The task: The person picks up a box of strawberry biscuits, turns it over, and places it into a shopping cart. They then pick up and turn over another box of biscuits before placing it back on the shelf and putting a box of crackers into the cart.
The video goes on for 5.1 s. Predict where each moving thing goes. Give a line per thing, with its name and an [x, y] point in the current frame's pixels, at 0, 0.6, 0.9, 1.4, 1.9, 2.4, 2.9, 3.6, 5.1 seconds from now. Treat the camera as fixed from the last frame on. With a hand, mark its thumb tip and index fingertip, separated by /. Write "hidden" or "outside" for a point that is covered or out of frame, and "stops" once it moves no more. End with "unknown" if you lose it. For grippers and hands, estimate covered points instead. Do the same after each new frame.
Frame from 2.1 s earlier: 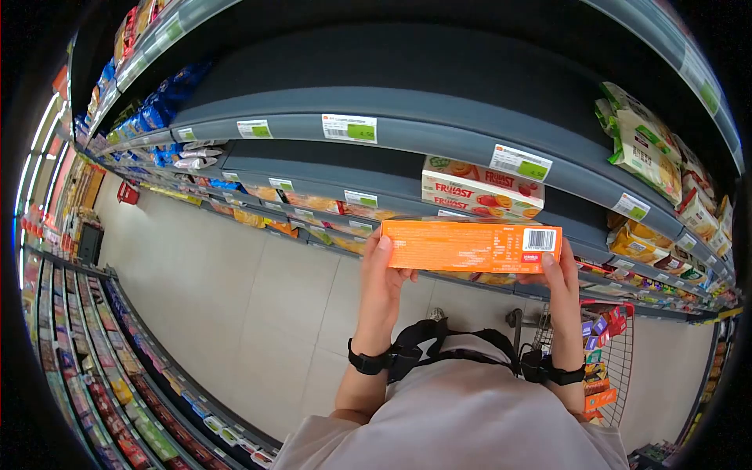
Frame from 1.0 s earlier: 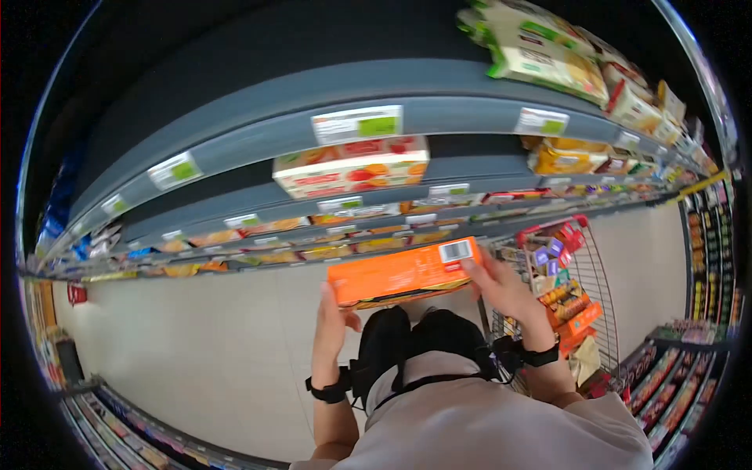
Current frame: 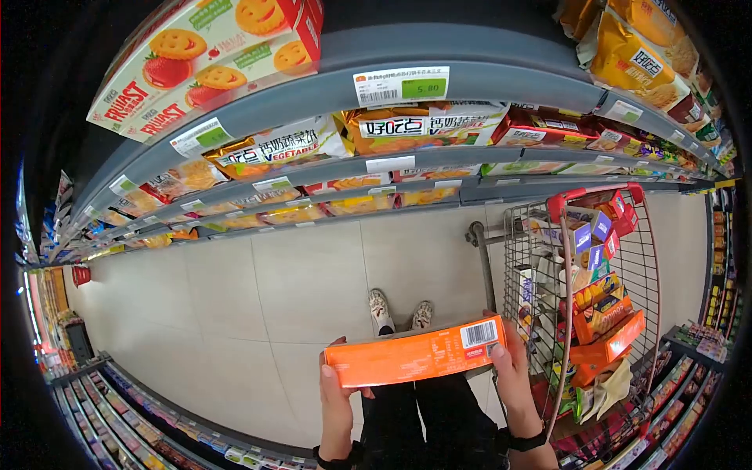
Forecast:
orange Souldar cracker box: [415, 352] [391, 336] [377, 317] [378, 317] [374, 320] [367, 332] [533, 451] hidden hidden
left hand: [322, 362]/[345, 344] [284, 334]/[315, 315] [252, 314]/[295, 294] [249, 312]/[292, 290] [247, 336]/[285, 296] [242, 347]/[284, 310] outside/[378, 432] unknown
right hand: [492, 345]/[490, 315] [474, 336]/[480, 297] [459, 329]/[475, 278] [458, 330]/[477, 278] [455, 320]/[470, 276] [454, 337]/[470, 288] [639, 419]/[625, 371] unknown

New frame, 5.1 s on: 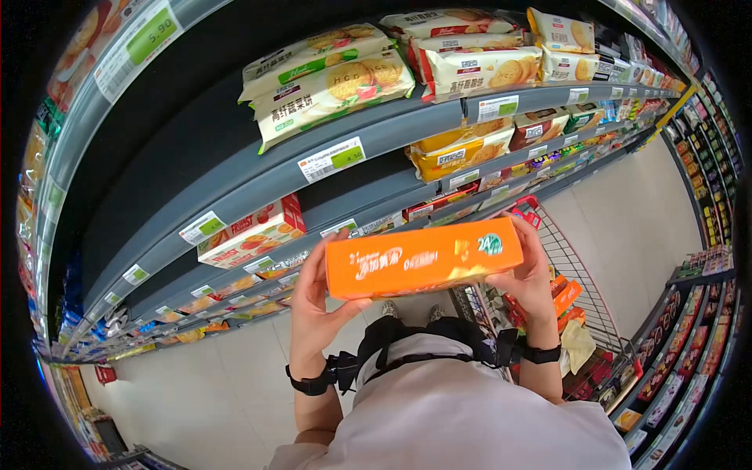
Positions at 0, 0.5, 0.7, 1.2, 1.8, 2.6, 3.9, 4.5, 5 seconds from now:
orange Souldar cracker box: [423, 258] [474, 269] [486, 275] [490, 276] [487, 287] [508, 293] [378, 300] [426, 332] [410, 333]
orange Souldar cracker box: [565, 296] [565, 296] [565, 296] [565, 296] [565, 296] [560, 297] [475, 276] [518, 236] [405, 242]
left hand: [373, 303]/[335, 238] [442, 327]/[428, 246] [447, 330]/[438, 256] [449, 332]/[446, 273] [485, 319]/[481, 261] [503, 319]/[510, 267] [399, 333]/[360, 264] [414, 358]/[409, 289] [408, 349]/[402, 294]
right hand: [487, 279]/[505, 217] [498, 234]/[475, 235] [501, 234]/[478, 236] [496, 230]/[477, 237] [522, 257]/[517, 259] [584, 300]/[570, 296] [461, 291]/[469, 224] [512, 238]/[474, 209] [460, 263]/[440, 207]

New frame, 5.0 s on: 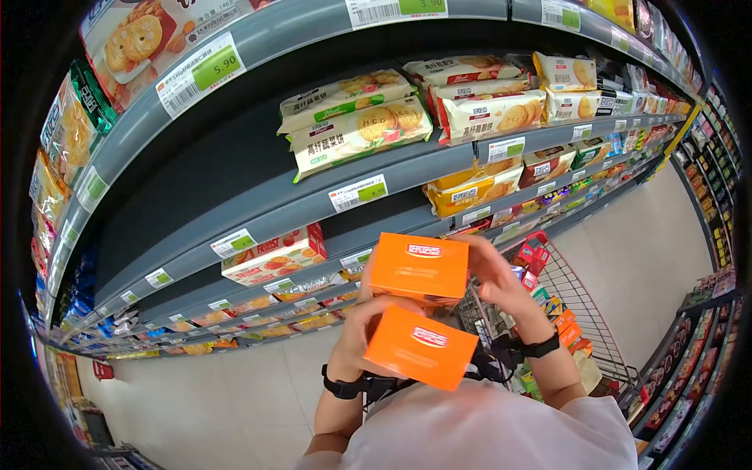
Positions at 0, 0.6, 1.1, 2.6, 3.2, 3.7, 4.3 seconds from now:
orange Souldar cracker box: [421, 347] [354, 308] [383, 314] [374, 328] [400, 326] [388, 326] [388, 324]
orange Souldar cracker box: [419, 269] [484, 290] [475, 304] [465, 315] [486, 309] [477, 313] [477, 310]
left hand: [418, 361]/[415, 312] [364, 327]/[335, 283] [396, 332]/[370, 283] [387, 323]/[361, 294] [410, 335]/[385, 293] [406, 328]/[375, 294] [404, 325]/[376, 290]
right hand: [467, 287]/[452, 238] [489, 306]/[497, 252] [478, 326]/[481, 261] [474, 330]/[472, 274] [482, 331]/[489, 276] [479, 332]/[482, 277] [480, 330]/[482, 275]

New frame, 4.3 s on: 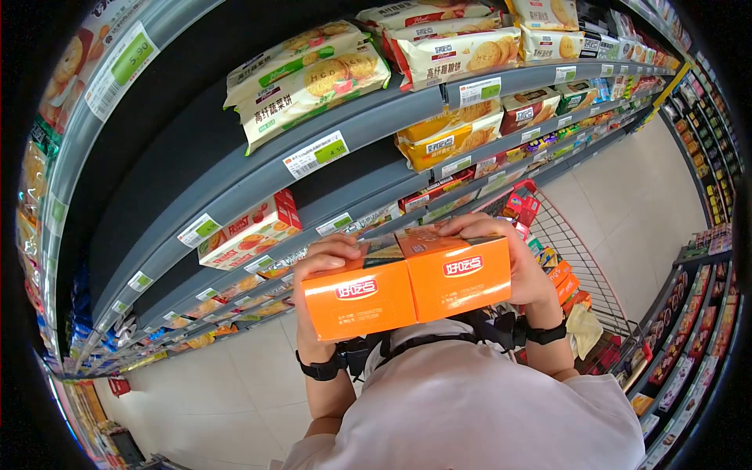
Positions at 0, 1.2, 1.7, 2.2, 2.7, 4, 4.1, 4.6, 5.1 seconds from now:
orange Souldar cracker box: [358, 298] [347, 238] [333, 208] [322, 200] stops
orange Souldar cracker box: [458, 275] [406, 213] [374, 190] [365, 182] stops
orange Souldar cracker box: hidden hidden hidden [558, 298] [558, 298] [489, 258] [465, 258] [411, 282] [442, 263]
left hand: [376, 298]/[338, 262] [357, 281]/[337, 256] [348, 242]/[314, 213] [406, 263]/[376, 234] [502, 289]/[511, 261] [466, 266]/[447, 213] [438, 272]/[413, 212] [375, 323]/[335, 272] [393, 355]/[335, 260]
right hand: [464, 297]/[460, 234] [427, 237]/[421, 201] [400, 205]/[385, 175] [470, 234]/[474, 205] [532, 306]/[531, 312] [537, 300]/[557, 263] [517, 289]/[536, 248] [415, 273]/[409, 230] [478, 234]/[459, 223]

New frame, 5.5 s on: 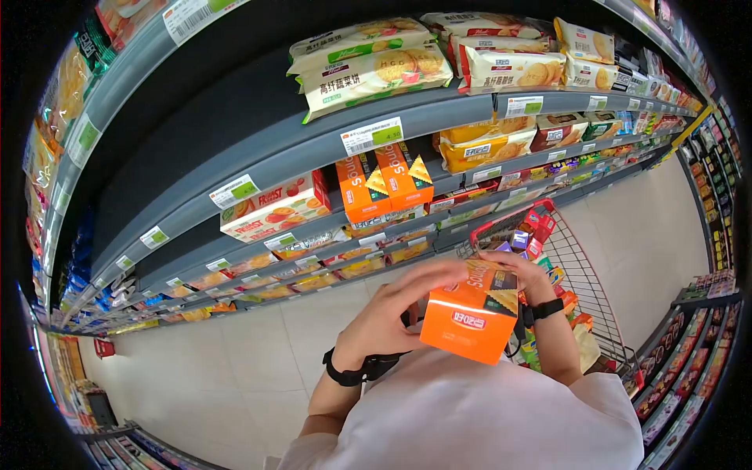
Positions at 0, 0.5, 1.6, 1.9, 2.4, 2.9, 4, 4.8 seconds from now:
orange Souldar cracker box: [472, 309] [471, 246] [421, 211] [401, 204] [420, 201] [411, 201] [364, 189] [362, 179]
left hand: [449, 332]/[459, 278] [435, 282]/[454, 252] [401, 274]/[406, 243] [389, 257]/[387, 222] unknown
right hand: [486, 245]/[469, 258] [532, 217]/[520, 187] [494, 194]/[486, 176] [441, 259]/[441, 185] [446, 259]/[453, 184] [440, 254]/[445, 182] [479, 221]/[483, 195] [537, 316]/[535, 320]

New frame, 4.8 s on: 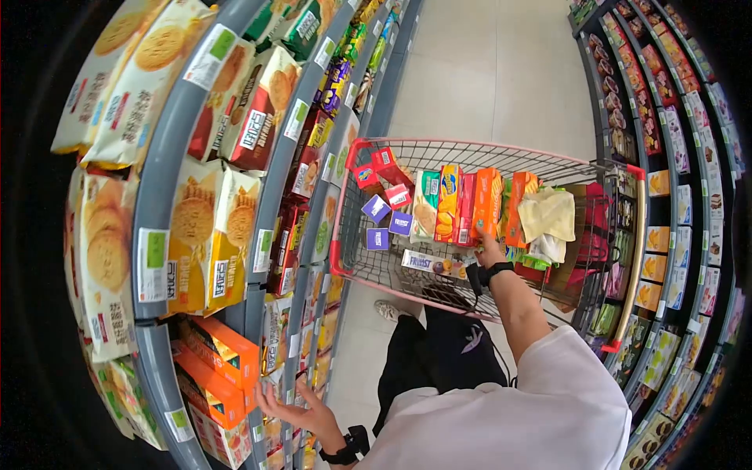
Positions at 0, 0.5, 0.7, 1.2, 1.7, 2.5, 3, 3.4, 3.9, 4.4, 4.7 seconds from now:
orange Souldar cracker box: [486, 204] [484, 214] [477, 273] [461, 422] [288, 432] outside outside outside outside stops
left hand: [296, 385]/[268, 385] [416, 325]/[405, 295] [475, 318]/[491, 285] [443, 411]/[424, 373] [350, 469]/[244, 419] outside outside outside/[219, 467] outside/[229, 469] outside outside
right hand: [475, 228]/[478, 229] [496, 235]/[494, 236] [502, 285]/[533, 248] [466, 431]/[501, 366] [425, 292]/[352, 284] outside outside outside/[204, 425] outside outside outside

